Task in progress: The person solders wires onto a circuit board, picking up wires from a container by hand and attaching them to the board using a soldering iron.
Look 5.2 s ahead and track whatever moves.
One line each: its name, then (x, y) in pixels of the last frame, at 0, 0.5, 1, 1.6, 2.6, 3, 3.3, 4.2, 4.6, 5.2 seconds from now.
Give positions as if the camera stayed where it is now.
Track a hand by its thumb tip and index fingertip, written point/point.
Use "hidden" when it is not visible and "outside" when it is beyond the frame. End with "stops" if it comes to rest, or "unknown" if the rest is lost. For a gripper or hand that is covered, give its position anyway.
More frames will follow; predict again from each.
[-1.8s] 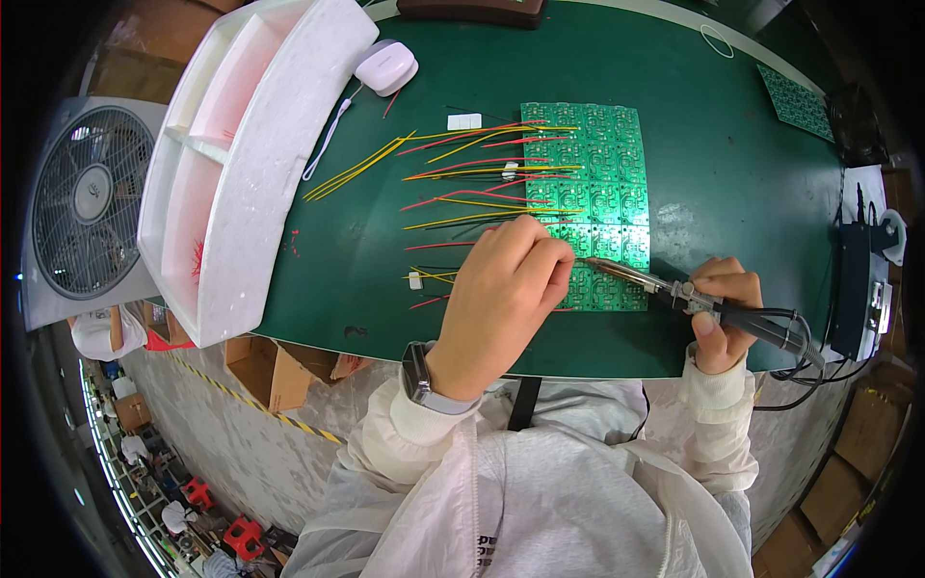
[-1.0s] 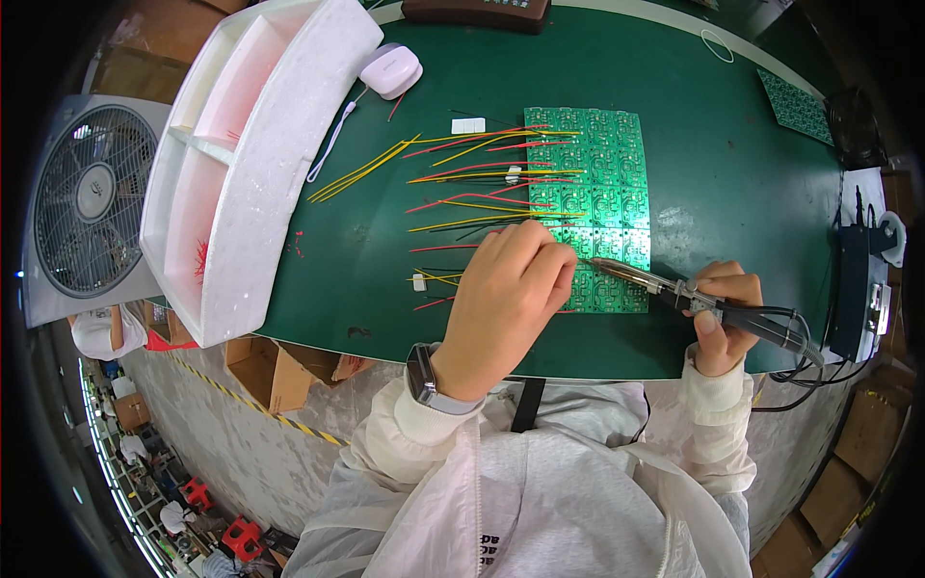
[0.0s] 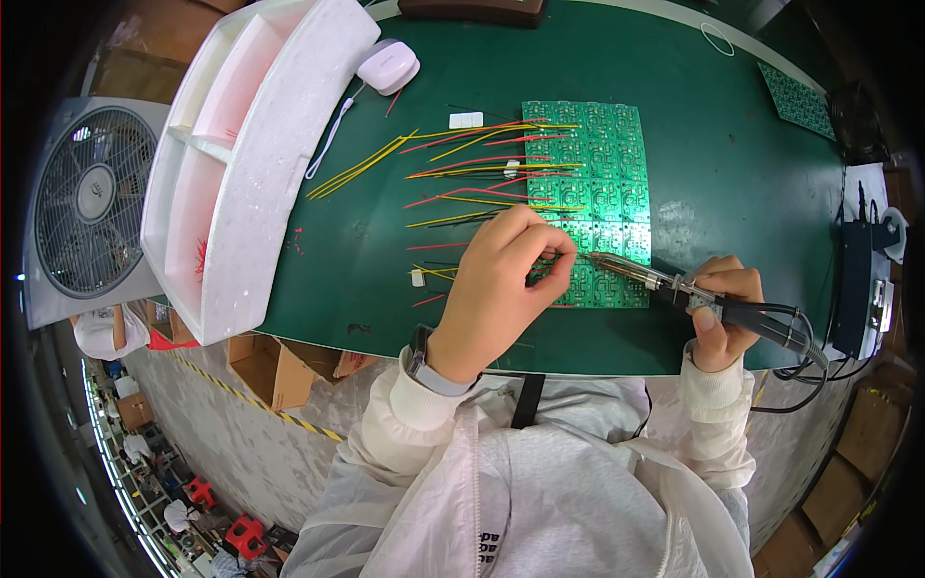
soldering iron: (699, 298) (700, 291) (698, 295) (711, 288) (762, 249) (759, 239) (758, 235) (749, 238) (739, 239) (746, 254)
left hand: (556, 262)/(559, 251) (556, 263)/(558, 253) (557, 263)/(558, 252) (558, 263)/(561, 253) (566, 263)/(542, 200) (169, 158)/(170, 153) (204, 172)/(207, 163) (169, 159)/(169, 155) (115, 148)/(117, 130) (570, 339)/(582, 325)
right hand: (694, 312)/(704, 280) (696, 305)/(705, 276) (694, 312)/(704, 279) (713, 299)/(719, 272) (774, 270)/(774, 244) (774, 264)/(765, 236) (769, 257)/(762, 231) (747, 249)/(759, 228) (736, 253)/(748, 234) (737, 271)/(756, 249)

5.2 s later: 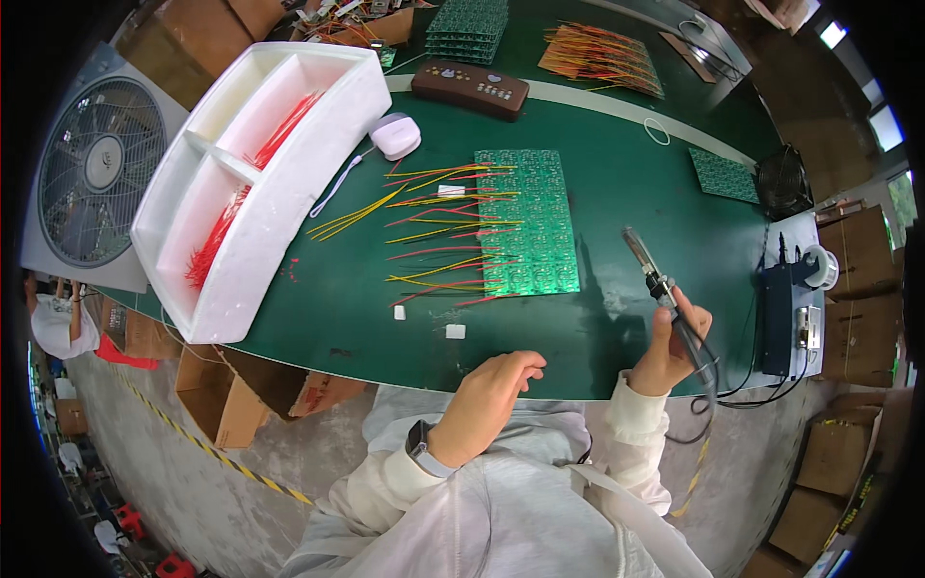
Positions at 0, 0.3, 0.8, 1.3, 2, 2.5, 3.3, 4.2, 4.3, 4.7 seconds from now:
soldering iron: (665, 296) (648, 302) (634, 310) (641, 309) (637, 328) (621, 330) (619, 329) (620, 304) stops
thin black wire: hidden hidden hidden hidden hidden (497, 302) (498, 303) (428, 295) stops
left hand: (523, 371)/(533, 359) (526, 341)/(525, 332) (522, 342)/(523, 334) (517, 347)/(520, 339) (504, 299)/(506, 291) stops
right hand: (658, 309)/(674, 292) (629, 314)/(655, 301) (617, 320)/(641, 307) (619, 324)/(650, 306) (644, 334)/(655, 324) (621, 337)/(636, 326) (617, 335)/(630, 323) (621, 307)/(634, 294) stops

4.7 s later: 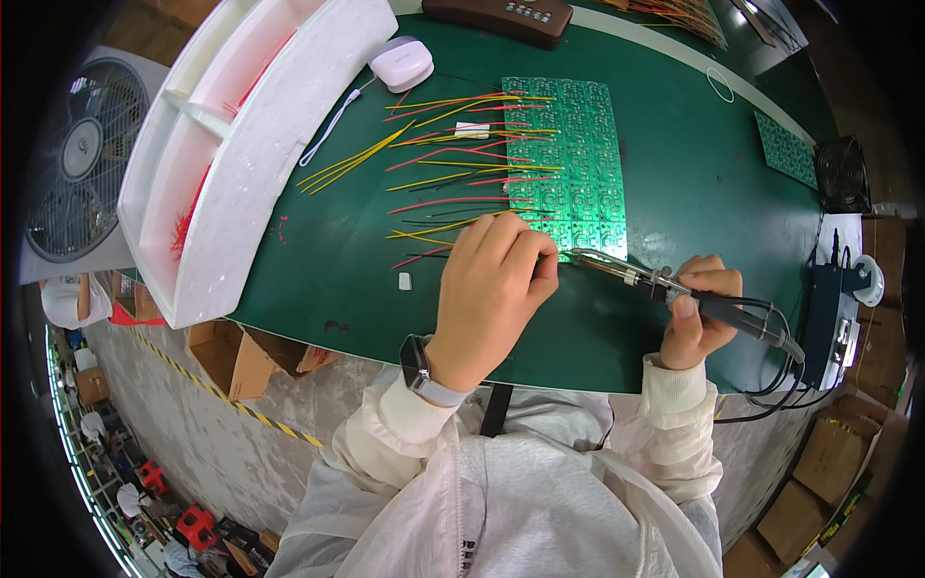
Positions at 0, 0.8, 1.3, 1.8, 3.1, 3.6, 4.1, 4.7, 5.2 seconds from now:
soldering iron: (673, 290) (671, 294) (671, 300) (670, 300) (717, 277) (724, 271) (726, 268) (725, 267) (698, 276)
green circuit board panel with wires: (564, 166) (564, 166) (564, 166) (564, 166) (562, 216) (563, 219) (567, 209) stops
yellow wire: (354, 159) (354, 159) (354, 159) (354, 159) (354, 159) (354, 159) (354, 159) (388, 132) (473, 167)
left hand: (535, 261)/(542, 253) (535, 261)/(542, 253) (535, 258)/(541, 250) (536, 260)/(543, 252) (520, 311)/(526, 305) (479, 306)/(474, 290) (474, 292)/(467, 275) (380, 136)/(372, 137) (463, 172)/(457, 168)
right hand: (678, 297)/(691, 280) (673, 301)/(688, 284) (670, 307)/(686, 289) (670, 308)/(687, 291) (732, 285)/(729, 279) (736, 276)/(734, 276) (739, 270)/(737, 270) (740, 270)/(734, 272) (710, 286)/(711, 281)

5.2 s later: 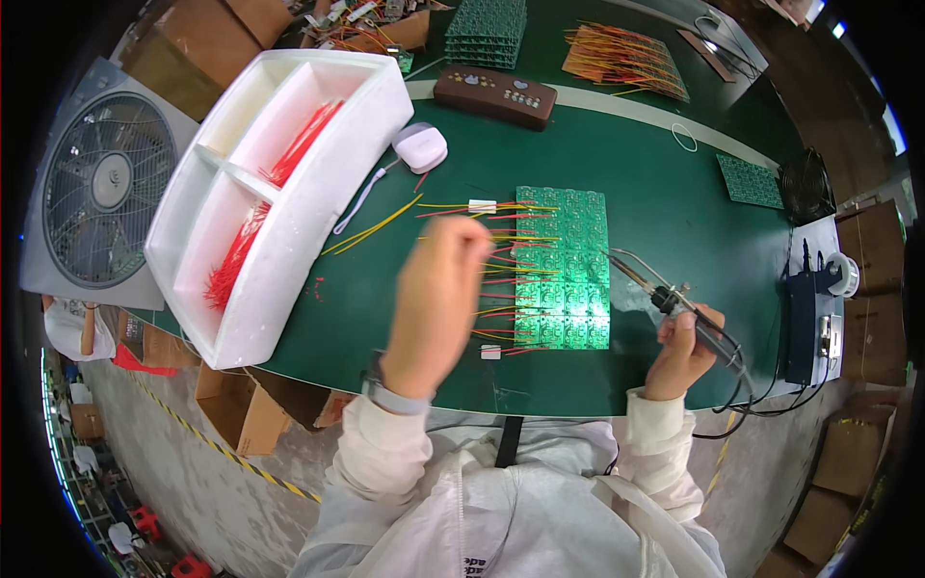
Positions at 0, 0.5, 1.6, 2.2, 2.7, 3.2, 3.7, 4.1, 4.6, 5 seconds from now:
soldering iron: (676, 308) (660, 339) (659, 333) (655, 333) (649, 344) (645, 344) (658, 350) (647, 345) (668, 334) (670, 333)
green circuit board panel with wires: (562, 266) (562, 266) (560, 252) (561, 254) (561, 254) (561, 254) (561, 254) (561, 254) (563, 237) (565, 235)
yellow wire: (488, 238) (555, 310) (545, 298) (545, 298) (546, 299) (547, 299) (550, 298) (551, 300) (529, 293) (508, 286)
left hand: (481, 243)/(476, 240) (545, 314)/(545, 307) (554, 302)/(555, 294) (553, 302)/(553, 294) (550, 301)/(551, 296) (554, 300)/(555, 294) (553, 301)/(554, 295) (554, 302)/(554, 297) (557, 280)/(557, 271) (394, 211)/(390, 200)
right hand: (687, 314)/(689, 310) (662, 343)/(673, 339) (667, 332)/(669, 333) (662, 332)/(666, 336) (648, 352)/(659, 347) (641, 359)/(658, 345) (651, 364)/(669, 349) (642, 357)/(660, 345) (672, 341)/(683, 337) (674, 340)/(685, 335)

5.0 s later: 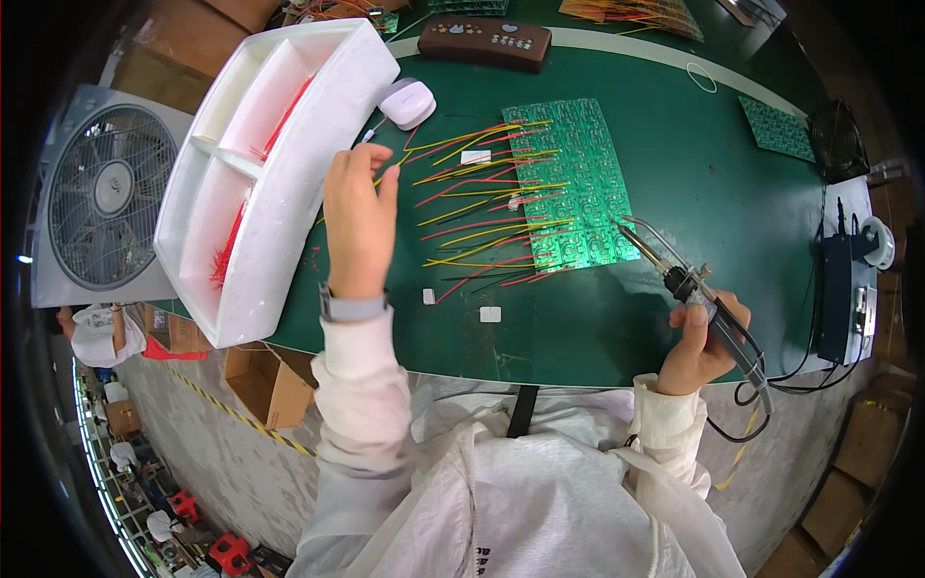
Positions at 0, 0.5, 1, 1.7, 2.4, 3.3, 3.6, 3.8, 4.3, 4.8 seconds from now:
soldering iron: (694, 293) (696, 292) (697, 305) (686, 303) (683, 301) (679, 305) (670, 311) (668, 314) (737, 317) (736, 293)
yellow wire: (383, 175) (390, 168) (575, 258) (590, 254) (591, 253) (591, 253) (589, 256) (587, 255) (560, 266) (531, 277)
yellow wire: (374, 185) (374, 185) (374, 185) (374, 185) (374, 185) (374, 185) (374, 185) (374, 185) (374, 185) (397, 168)
left hand: (389, 169)/(384, 158) (378, 168)/(375, 169) (562, 265)/(564, 255) (568, 263)/(570, 256) (568, 267)/(571, 260) (573, 262)/(575, 259) (573, 262)/(572, 259) (571, 262)/(573, 255) (552, 238)/(552, 228) (391, 172)/(388, 172)
right hand: (697, 302)/(712, 297) (700, 301)/(713, 297) (708, 305)/(711, 300) (692, 300)/(694, 304) (688, 300)/(693, 301) (671, 315)/(687, 301) (661, 323)/(683, 306) (660, 324)/(681, 307) (748, 322)/(747, 316) (745, 300)/(743, 294)

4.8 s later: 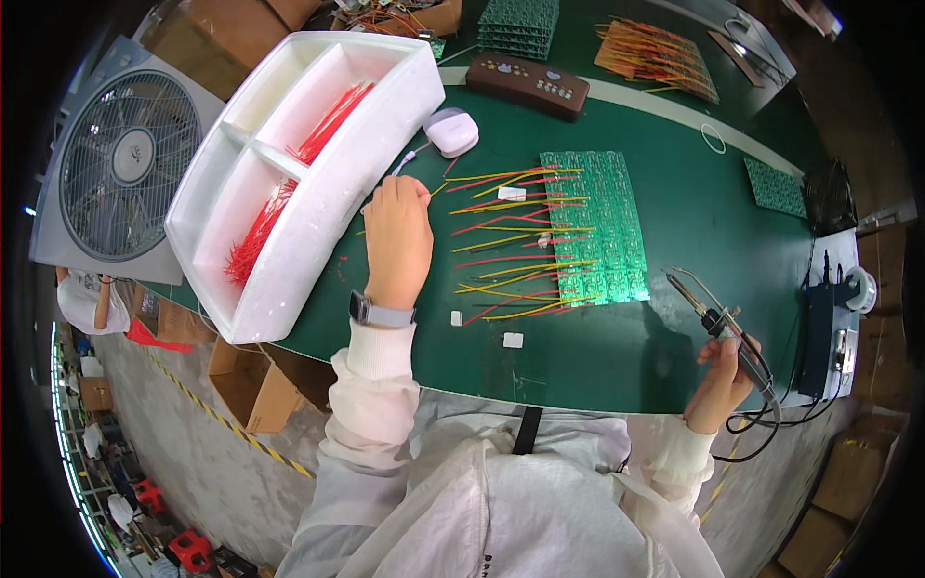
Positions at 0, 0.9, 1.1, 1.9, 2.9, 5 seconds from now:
soldering iron: (726, 331) (691, 214) (688, 215) (684, 214) stops
yellow wire: (431, 194) (602, 167) (603, 170) hidden (598, 170) (599, 169)
left hand: (422, 197)/(420, 196) (586, 176)/(584, 171) (587, 180)/(586, 175) unknown
right hand: (734, 337)/(732, 332) (697, 206)/(696, 214) (693, 206)/(692, 214) (690, 205)/(690, 213) (675, 220)/(686, 215) (677, 210)/(689, 211)

